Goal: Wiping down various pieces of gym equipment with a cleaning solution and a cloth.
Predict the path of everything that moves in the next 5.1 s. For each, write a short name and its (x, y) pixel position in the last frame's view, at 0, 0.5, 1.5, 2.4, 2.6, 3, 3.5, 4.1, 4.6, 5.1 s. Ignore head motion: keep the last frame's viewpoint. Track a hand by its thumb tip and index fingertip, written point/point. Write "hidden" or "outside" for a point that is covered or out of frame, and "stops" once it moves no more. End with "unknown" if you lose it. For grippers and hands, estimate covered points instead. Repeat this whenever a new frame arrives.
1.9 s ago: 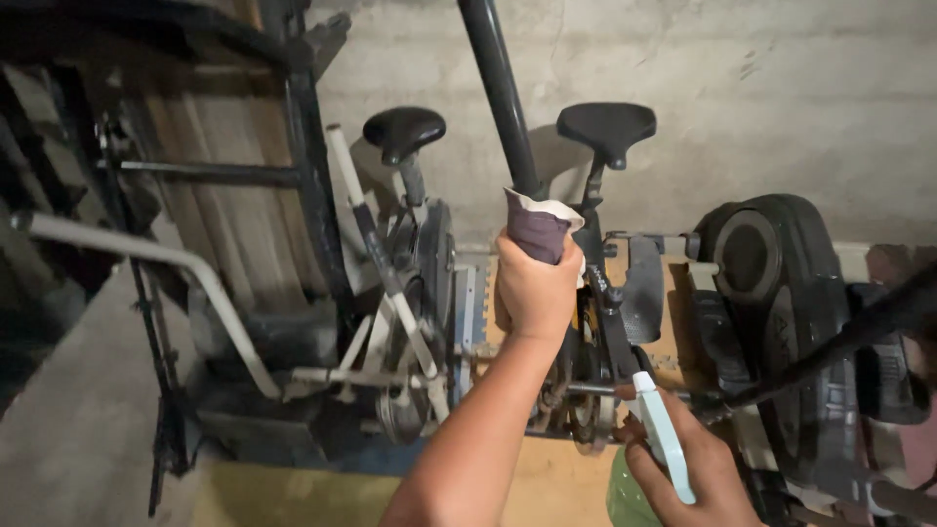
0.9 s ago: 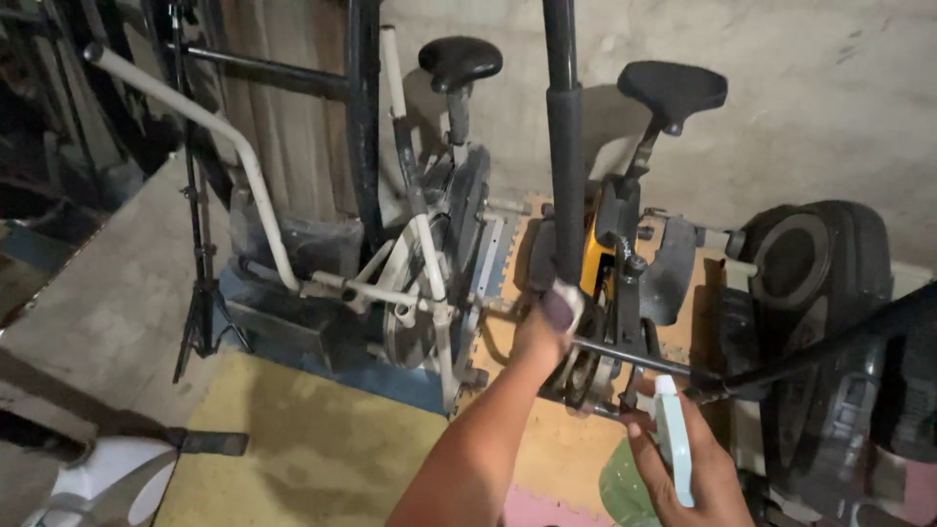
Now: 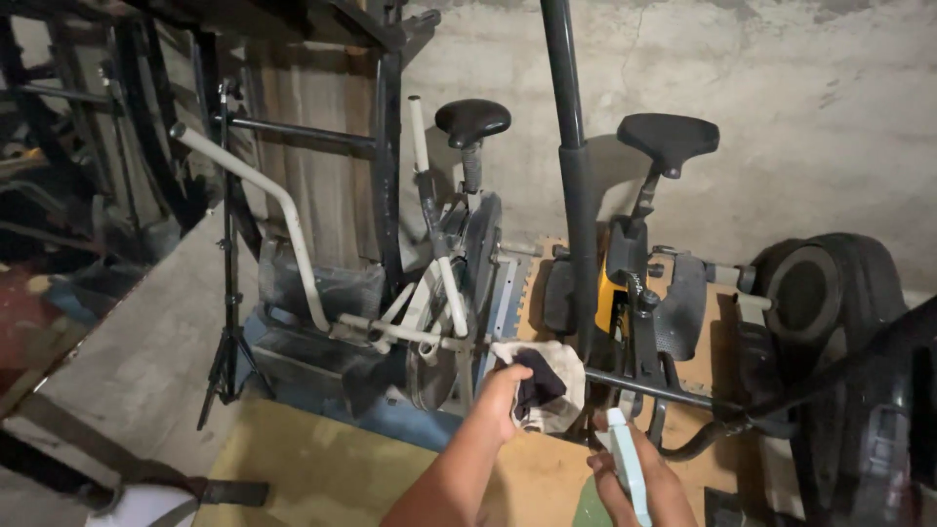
purple and white cloth: (542, 384) (539, 433) (601, 318) (611, 370) (565, 377) (560, 435) (541, 425) (580, 415) (565, 426) (581, 419)
green spray bottle with pale blue trigger: (612, 480) (637, 500) (637, 462) (623, 518) (616, 515) (619, 521) outside outside (625, 525) outside
left hand: (524, 373)/(531, 371) (511, 414)/(512, 410) (603, 317)/(574, 303) (618, 389)/(591, 357) (587, 403)/(567, 382) (558, 455)/(560, 427) (531, 431)/(546, 420) (566, 433)/(556, 403) (578, 440)/(555, 419) (599, 428)/(578, 410)
right hand: (600, 478)/(604, 428) (622, 491)/(617, 453) (607, 465)/(620, 442) (617, 511)/(622, 474) (610, 509)/(613, 474) (612, 511)/(610, 474) (595, 516)/(590, 484) (603, 525)/(603, 490) (619, 516)/(622, 485) (618, 519)/(619, 484)

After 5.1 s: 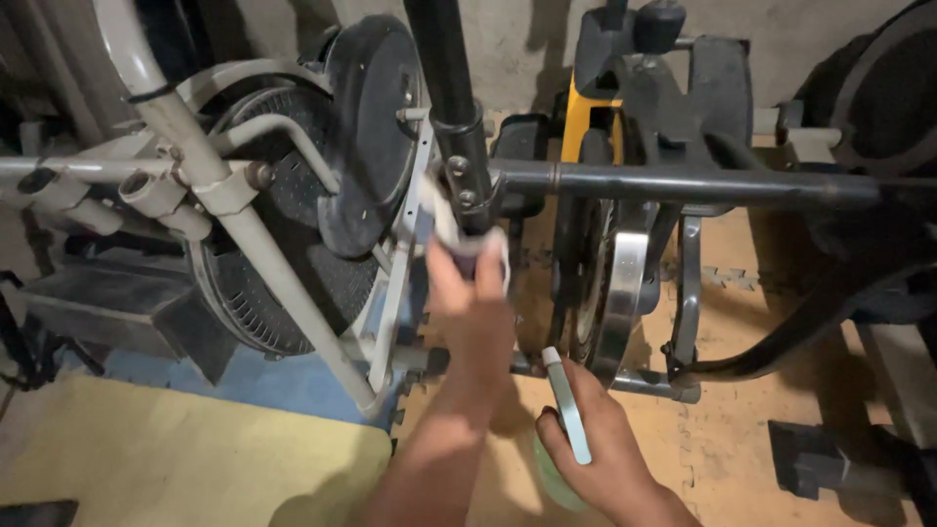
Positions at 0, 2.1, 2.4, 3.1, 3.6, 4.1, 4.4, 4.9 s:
purple and white cloth: (466, 244) (463, 322) (468, 350) (547, 251) (729, 214) (662, 208) (611, 182) (655, 169)
green spray bottle with pale blue trigger: (562, 435) (555, 437) (574, 411) (725, 388) (715, 405) (725, 400) (720, 395) (694, 384)
left hand: (495, 254)/(463, 235) (456, 299)/(478, 298) (489, 355)/(475, 341) (563, 296)/(575, 235) (783, 249)/(806, 170) (693, 253)/(681, 159) (573, 172)/(589, 139) (700, 136)/(657, 145)
right hand: (548, 421)/(550, 362) (539, 425)/(528, 379) (565, 400)/(556, 337) (726, 372)/(723, 297) (710, 382)/(730, 309) (717, 378)/(736, 303) (713, 373)/(720, 295) (684, 370)/(689, 297)

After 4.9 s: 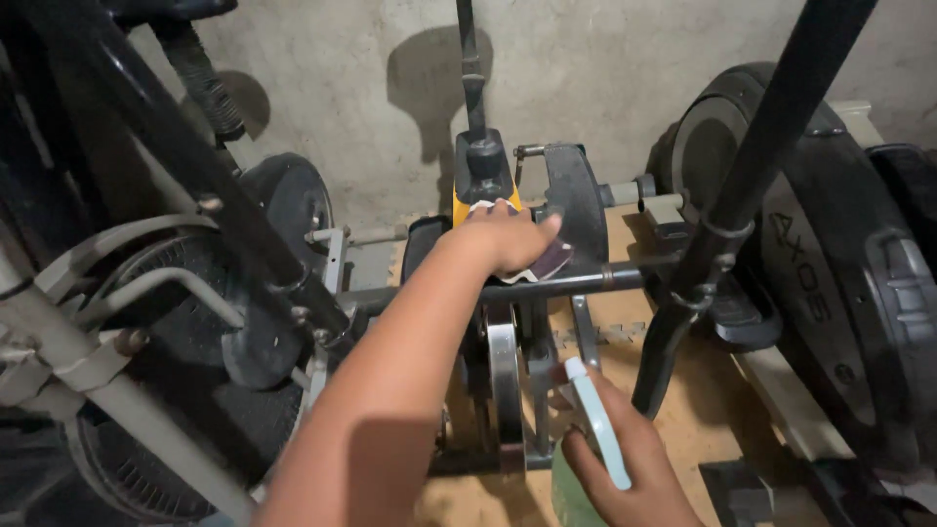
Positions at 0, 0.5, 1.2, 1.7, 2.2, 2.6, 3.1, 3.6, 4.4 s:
purple and white cloth: (527, 249) (513, 215) (520, 247) (519, 206) (486, 312) (494, 379) (473, 321) (498, 468) (486, 357)
green spray bottle with pale blue trigger: (586, 457) (592, 438) (601, 445) (609, 453) (622, 470) (611, 483) (604, 477) (609, 489) (600, 482)
left hand: (552, 219)/(528, 225) (521, 219)/(522, 214) (538, 236)/(525, 229) (517, 214)/(514, 217) (504, 352)/(506, 319) (543, 408)/(530, 363) (542, 355)/(529, 315) (497, 477)/(527, 471) (499, 328)/(522, 346)
right hand: (575, 443)/(567, 370) (586, 427)/(570, 363) (583, 433)/(570, 361) (599, 438)/(585, 366) (608, 444)/(608, 372) (598, 453)/(587, 385) (597, 457)/(584, 383) (597, 462)/(588, 395) (576, 462)/(566, 391)

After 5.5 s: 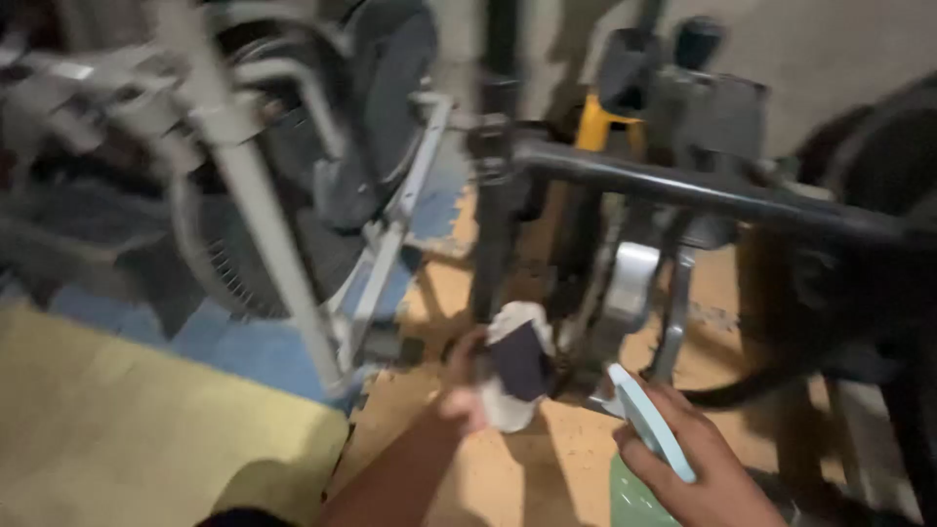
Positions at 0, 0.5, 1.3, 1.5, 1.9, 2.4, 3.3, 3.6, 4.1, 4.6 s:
purple and white cloth: (515, 365) (628, 277) (549, 365) (574, 343) (617, 249) (618, 245) (624, 272) (568, 337) (562, 356) (595, 365)
green spray bottle with pale blue trigger: (644, 461) (640, 447) (618, 458) (681, 419) (690, 418) (691, 410) (704, 407) (707, 394) (709, 407) (706, 410)
left hand: (487, 343)/(513, 332) (618, 282)/(639, 251) (553, 358)/(554, 351) (611, 379)/(592, 331) (648, 292)/(665, 241) (645, 288)/(659, 244) (638, 318)/(610, 268) (559, 339)/(576, 338) (562, 322)/(586, 324) (569, 355)/(598, 353)
right hand: (627, 449)/(625, 391) (637, 435)/(647, 375) (615, 442)/(606, 395) (657, 410)/(672, 362) (694, 388)/(697, 346) (694, 382)/(693, 340) (710, 377)/(707, 335) (713, 370)/(704, 330) (713, 381)/(705, 334) (711, 378)/(709, 339)

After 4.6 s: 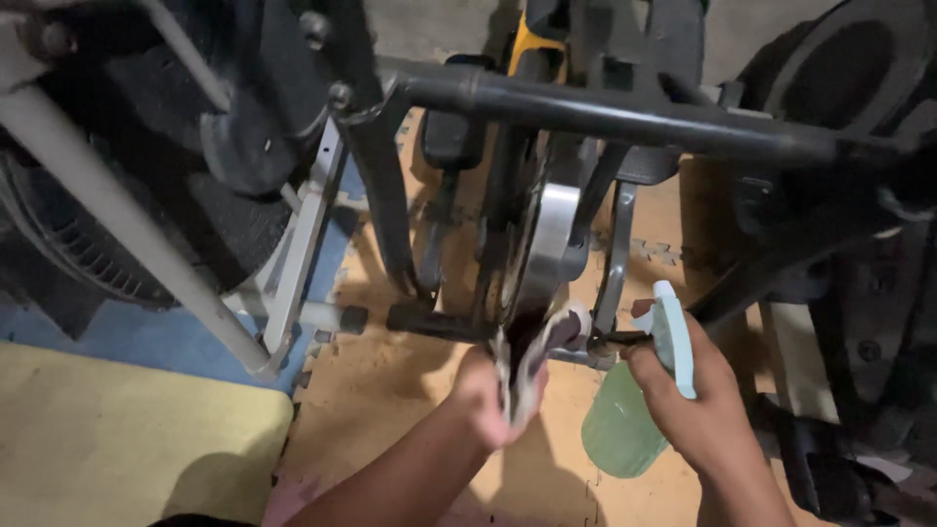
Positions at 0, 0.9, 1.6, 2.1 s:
purple and white cloth: (533, 351) (525, 190) (512, 421) (498, 372)
green spray bottle with pale blue trigger: (638, 395) (619, 405) (595, 409) (569, 412)
left hand: (506, 343)/(535, 339) (589, 197)/(593, 158) (497, 437)/(508, 415) (514, 392)/(520, 368)
right hand: (642, 361)/(641, 317) (621, 374)/(629, 330) (587, 379)/(590, 329) (594, 394)/(570, 380)

